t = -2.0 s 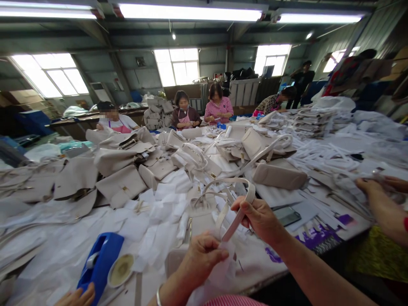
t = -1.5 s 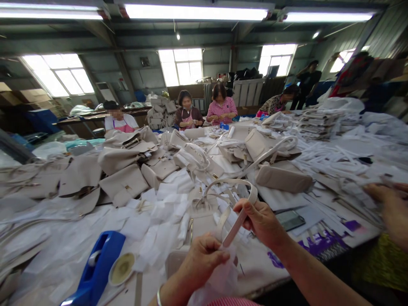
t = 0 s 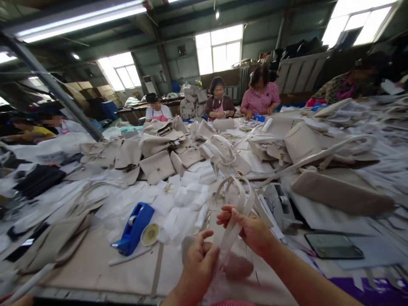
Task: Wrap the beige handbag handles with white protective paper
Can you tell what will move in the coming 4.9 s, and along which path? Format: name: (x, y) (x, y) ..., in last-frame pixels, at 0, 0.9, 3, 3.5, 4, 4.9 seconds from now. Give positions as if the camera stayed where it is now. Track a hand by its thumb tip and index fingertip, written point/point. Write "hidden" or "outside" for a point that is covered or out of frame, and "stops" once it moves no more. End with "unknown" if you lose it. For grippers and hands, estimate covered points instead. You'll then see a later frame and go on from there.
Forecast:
beige handbag with long handles: (222, 240) (199, 250) (226, 246) (231, 246) (224, 239) (226, 225)
long white protective paper strip: (217, 276) outside outside (209, 281) (204, 256) (212, 228)
left hand: (219, 247)/(219, 242) (159, 304)/outside unknown
right hand: (232, 208)/(223, 209) (168, 246)/(162, 257) (198, 235)/(198, 242) (204, 230)/(199, 234) (207, 206)/(205, 211) (216, 197)/(215, 200)

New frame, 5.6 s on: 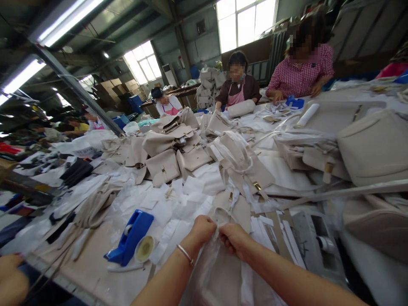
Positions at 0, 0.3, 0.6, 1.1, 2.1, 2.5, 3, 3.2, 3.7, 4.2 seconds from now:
beige handbag with long handles: (226, 267) (227, 262) (227, 261) (227, 263) (227, 259) (227, 258) (228, 257) (228, 257) (229, 257) (227, 260)
long white protective paper strip: (207, 263) (208, 262) (208, 261) (213, 259) stops
left hand: (213, 229)/(215, 231) (214, 227)/(216, 228) (217, 225)/(219, 227) (218, 227)/(221, 222) (216, 221)/(220, 222) (221, 228)/(223, 226) (220, 222)/(219, 223) (219, 225)/(220, 225) (221, 225)/(221, 223) (220, 217)/(214, 213)
right hand: (221, 228)/(223, 234) (229, 221)/(231, 227) (225, 220)/(227, 230) (235, 227)/(233, 230) (237, 224)/(237, 228) (235, 224)/(235, 228) (236, 224)/(235, 228) (234, 224)/(233, 227) stops

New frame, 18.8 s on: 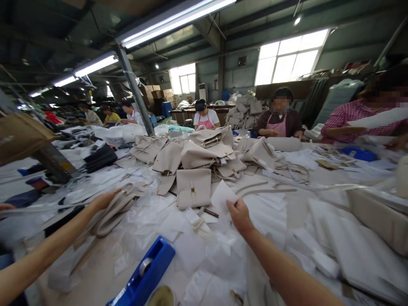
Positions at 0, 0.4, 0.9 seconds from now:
beige handbag with gold zipper: (263, 285) outside outside
small white paper sheet: (223, 198) outside outside
left hand: (182, 244)/(193, 240) outside outside
right hand: (228, 203)/(228, 203) outside outside

